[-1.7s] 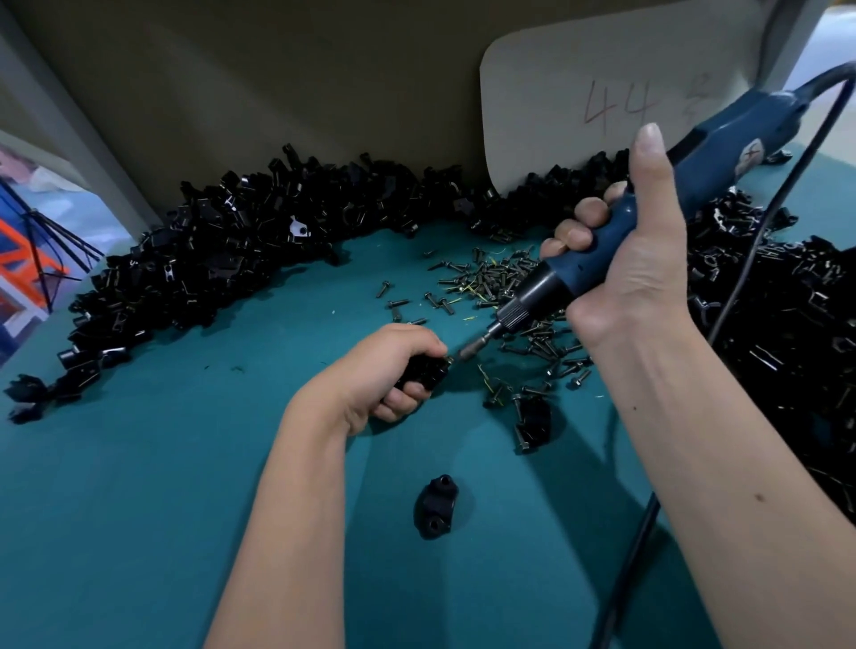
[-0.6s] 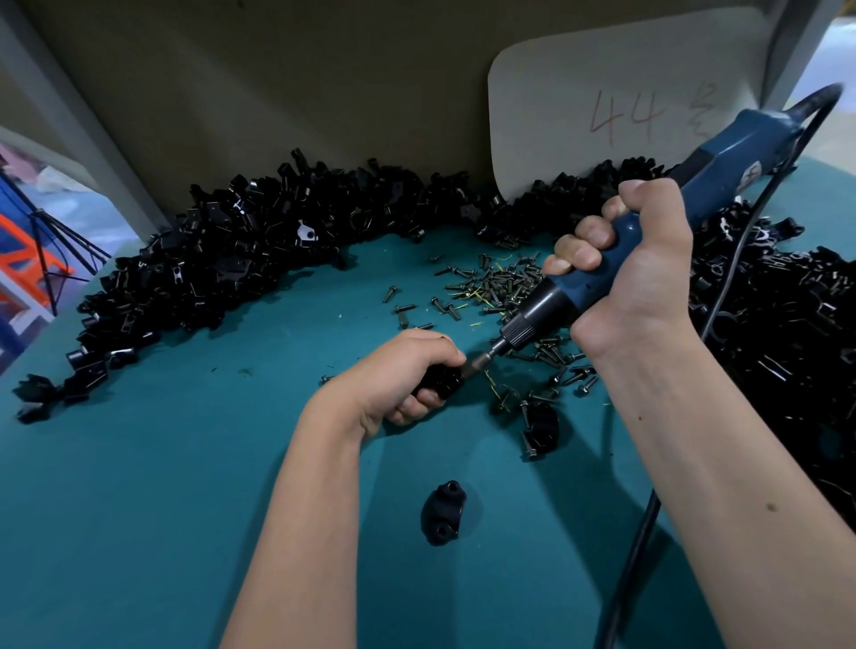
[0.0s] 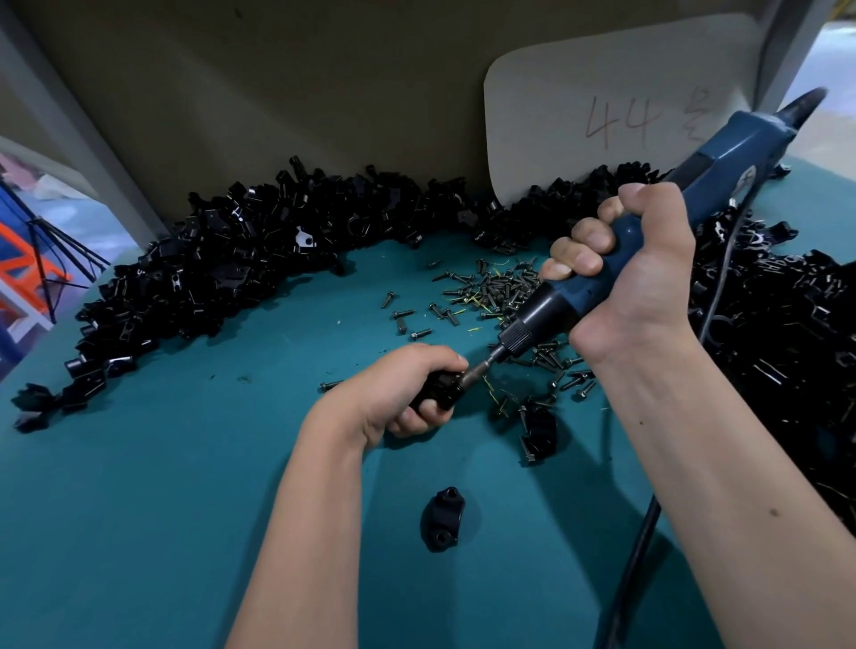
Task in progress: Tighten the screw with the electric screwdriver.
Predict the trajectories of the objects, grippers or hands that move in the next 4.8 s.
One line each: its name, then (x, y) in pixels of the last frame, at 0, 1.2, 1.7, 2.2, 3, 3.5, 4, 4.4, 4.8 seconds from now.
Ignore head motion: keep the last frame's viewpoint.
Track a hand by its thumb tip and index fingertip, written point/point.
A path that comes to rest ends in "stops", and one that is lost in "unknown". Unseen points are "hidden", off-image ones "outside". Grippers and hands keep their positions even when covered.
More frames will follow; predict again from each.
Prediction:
blue electric screwdriver: (645, 230) (658, 232) (651, 237) (658, 224) (687, 202) (674, 228) (664, 248) stops
black plastic clamp assembly: (440, 388) (445, 379) (443, 395) (436, 347) (416, 333) (436, 341) (437, 341) (443, 339) (445, 341)
left hand: (458, 365)/(446, 375) (460, 354)/(449, 366) (476, 374)/(458, 389) (453, 332)/(441, 353) (444, 311)/(417, 332) (490, 351)/(433, 352) (493, 351)/(433, 348) (487, 344)/(472, 349) (487, 335)/(449, 363)
right hand: (607, 195)/(618, 225) (624, 195)/(624, 222) (690, 168)/(631, 215) (652, 155)/(624, 209) (678, 130)/(643, 193) unknown

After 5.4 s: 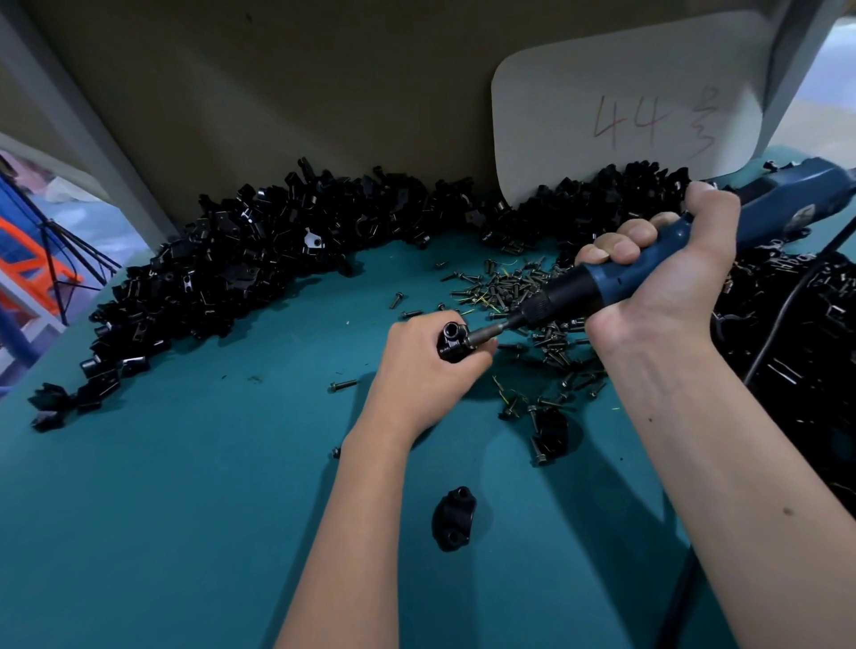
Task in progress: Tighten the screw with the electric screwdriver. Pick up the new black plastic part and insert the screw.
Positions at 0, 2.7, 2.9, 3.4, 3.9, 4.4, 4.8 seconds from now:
blue electric screwdriver: (671, 249) (686, 224) (654, 254) (497, 311) (506, 358) stops
black plastic clamp assembly: (455, 343) (462, 346) (418, 324) (376, 327) (494, 288) hidden hidden
left hand: (493, 340)/(457, 360) (471, 347)/(447, 341) (439, 327)/(418, 334) (365, 305)/(375, 330) (464, 239)/(488, 266) (795, 286)/(769, 340) (664, 295)/(684, 300)
right hand: (676, 185)/(662, 227) (643, 188)/(645, 212) (688, 168)/(643, 231) (466, 305)/(501, 302) (493, 262)/(490, 278) (805, 275)/(838, 271) (698, 246)/(651, 235)

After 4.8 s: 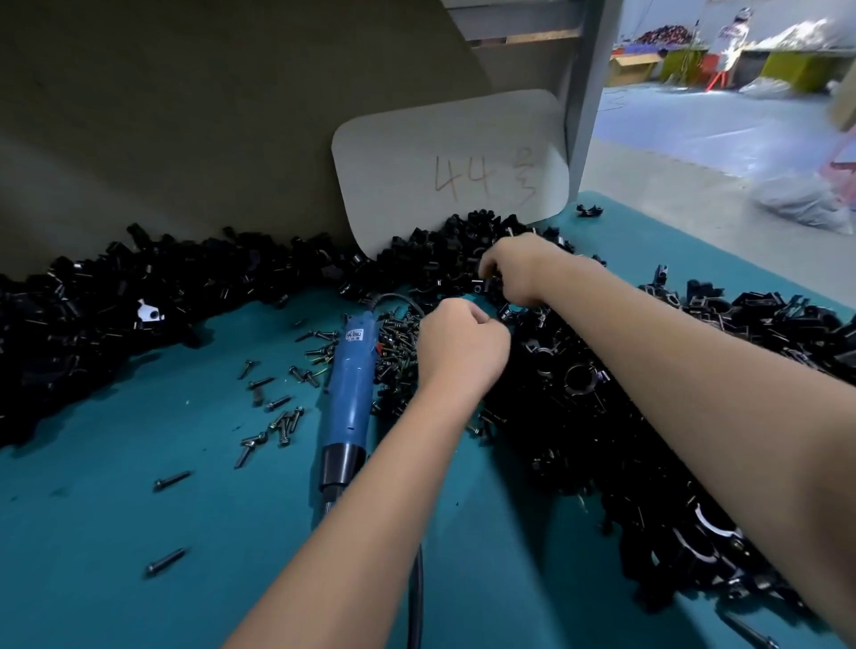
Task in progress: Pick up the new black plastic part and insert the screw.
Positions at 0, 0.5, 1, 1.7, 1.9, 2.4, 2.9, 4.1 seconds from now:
black plastic clamp half: hidden hidden hidden hidden hidden (253, 402) (280, 397) (274, 413)
black plastic clamp half with socket: hidden hidden hidden hidden hidden (323, 348) (313, 360) (289, 371)
left hand: (480, 340)/(497, 342) (466, 306)/(474, 314) (127, 347)/(84, 347) (169, 354)/(161, 341) (192, 342)/(188, 336) (212, 367)/(253, 366) (274, 392)/(291, 360) (278, 383)/(281, 348)
right hand: (515, 287)/(481, 280) (478, 253)/(489, 255) (217, 323)/(207, 337) (240, 336)/(235, 337) (251, 306)/(260, 302) (319, 347)/(310, 325) (323, 382)/(313, 342) (288, 330)/(329, 371)

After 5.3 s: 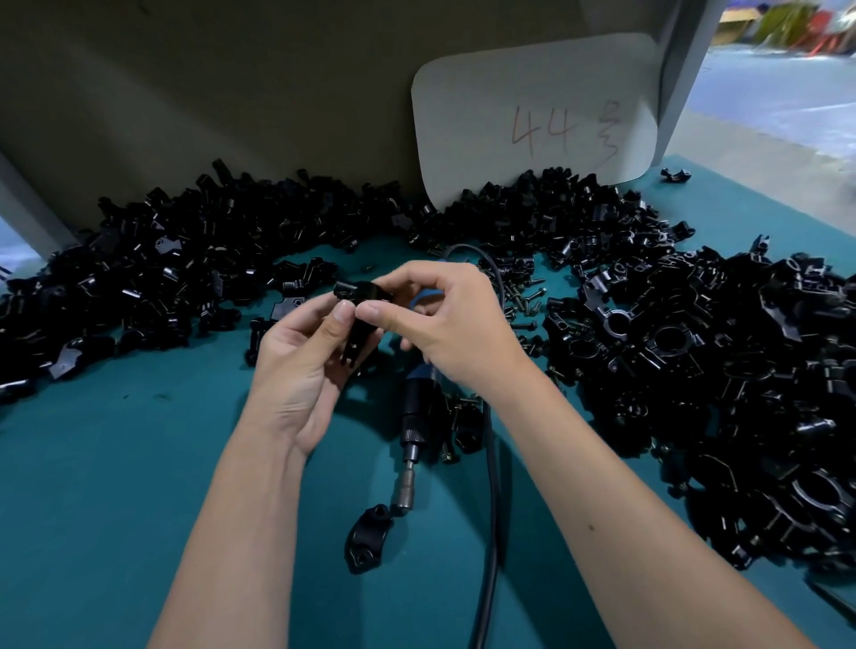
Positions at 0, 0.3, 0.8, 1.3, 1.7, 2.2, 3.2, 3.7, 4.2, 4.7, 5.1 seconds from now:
black plastic clamp half: (356, 337) (368, 340) (363, 338) (358, 339) (362, 338) (358, 339) (385, 348) (352, 336) (358, 349) (371, 357) (368, 351)
black plastic clamp half with socket: (358, 294) (380, 298) (373, 298) (370, 300) (372, 301) (367, 303) (382, 309) (361, 307) (360, 311) (381, 315) (379, 310)
small metal screw: hidden hidden hidden hidden hidden hidden (380, 302) (340, 288) (342, 297) (364, 300) (360, 292)
small metal screw: hidden hidden hidden hidden hidden hidden hidden hidden (454, 289) (396, 294) (394, 291)
left hand: (349, 305)/(359, 298) (367, 308)/(372, 296) (358, 304)/(364, 298) (353, 301)/(358, 296) (358, 302)/(363, 299) (354, 302)/(360, 299) (397, 325)/(385, 309) (346, 299)/(348, 307) (373, 319)/(359, 304) (392, 329)/(383, 310) (382, 321)/(387, 311)
right hand: (363, 306)/(374, 296) (412, 297)/(423, 310) (509, 340)/(495, 337) (508, 349)/(509, 351) (489, 328)/(483, 329) (466, 359)/(481, 354) (390, 302)/(399, 317) (478, 355)/(479, 351) (463, 292)/(460, 285) (400, 294)/(406, 286) (406, 283)/(382, 287)

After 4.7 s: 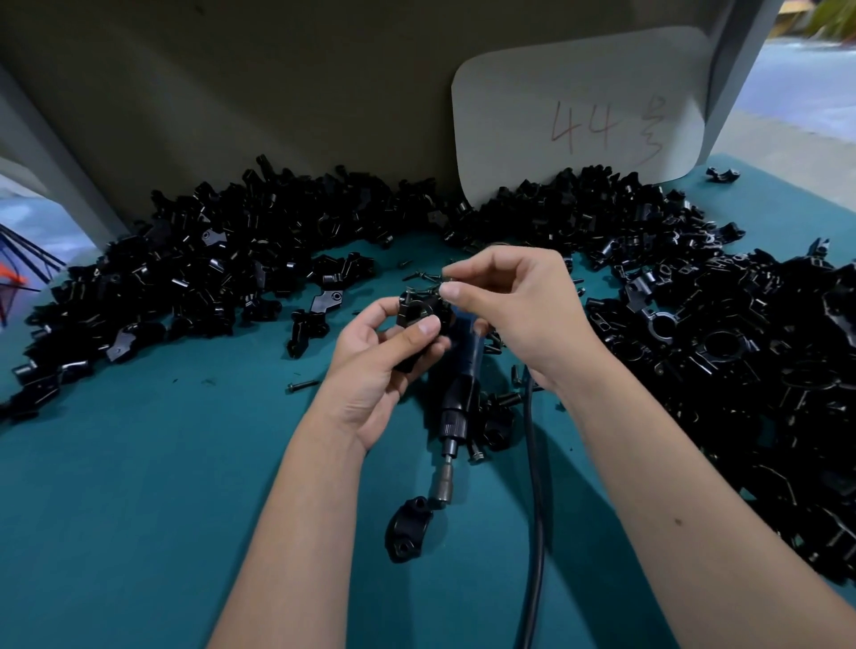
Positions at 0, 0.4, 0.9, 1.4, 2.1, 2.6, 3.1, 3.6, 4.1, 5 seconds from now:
black plastic clamp half: (413, 351) (410, 344) (411, 345) (399, 343) (397, 342) (403, 339) (405, 339) (414, 340) (411, 339) hidden
black plastic clamp half with socket: (424, 309) (422, 304) (422, 304) (410, 301) (409, 299) (411, 300) (409, 296) (412, 292) (414, 291) (414, 306)
small metal screw: (408, 294) (405, 287) (405, 288) (389, 284) (390, 283) hidden hidden hidden hidden hidden
small metal screw: (440, 289) (438, 287) (444, 289) (425, 279) (426, 280) (421, 279) hidden hidden hidden hidden
left hand: (436, 323)/(425, 305) (426, 315)/(429, 306) (432, 316)/(433, 301) (417, 314)/(419, 295) (417, 310)/(413, 292) (432, 320)/(418, 295) (433, 318)/(414, 292) (424, 306)/(409, 289) (413, 304)/(410, 294) (427, 326)/(414, 301)
right hand: (443, 289)/(450, 281) (450, 278)/(427, 282) (443, 278)/(433, 292) (423, 274)/(428, 288) (431, 276)/(418, 277) (424, 282)/(423, 283) (427, 279)/(433, 285) (424, 272)/(421, 272) (418, 289)/(416, 282) (421, 293)/(439, 322)

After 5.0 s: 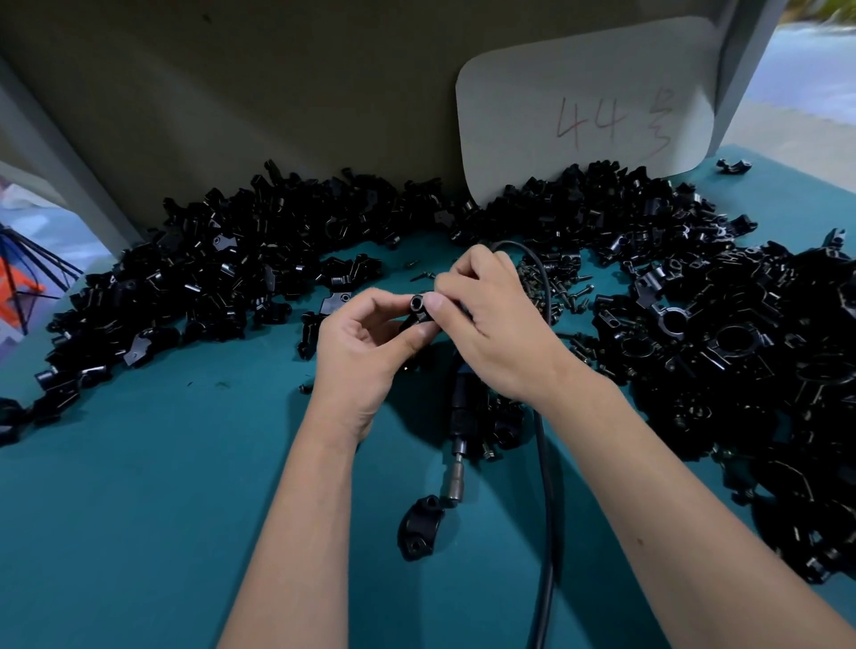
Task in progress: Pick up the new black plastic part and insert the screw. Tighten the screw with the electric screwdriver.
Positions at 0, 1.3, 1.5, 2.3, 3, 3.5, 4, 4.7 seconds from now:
blue electric screwdriver: (465, 377) (465, 377) (465, 377) (518, 303) (636, 231) (624, 234) (613, 227) (596, 228)
black plastic clamp half: hidden (414, 353) (406, 349) (375, 373) (416, 362) (426, 373) stops
black plastic clamp half with socket: (423, 306) (423, 326) (412, 319) (386, 343) (394, 338) (408, 341) stops
left hand: (436, 326)/(422, 302) (419, 283)/(434, 302) (399, 286)/(426, 312) (393, 310)/(391, 342) (410, 333)/(397, 356) (429, 337)/(409, 361) stops
right hand: (429, 293)/(448, 322) (425, 286)/(452, 316) (442, 258)/(471, 297) (509, 263)/(511, 284) (605, 171)/(618, 196) (596, 183)/(615, 199) (577, 187)/(602, 189) (561, 190)/(578, 203)

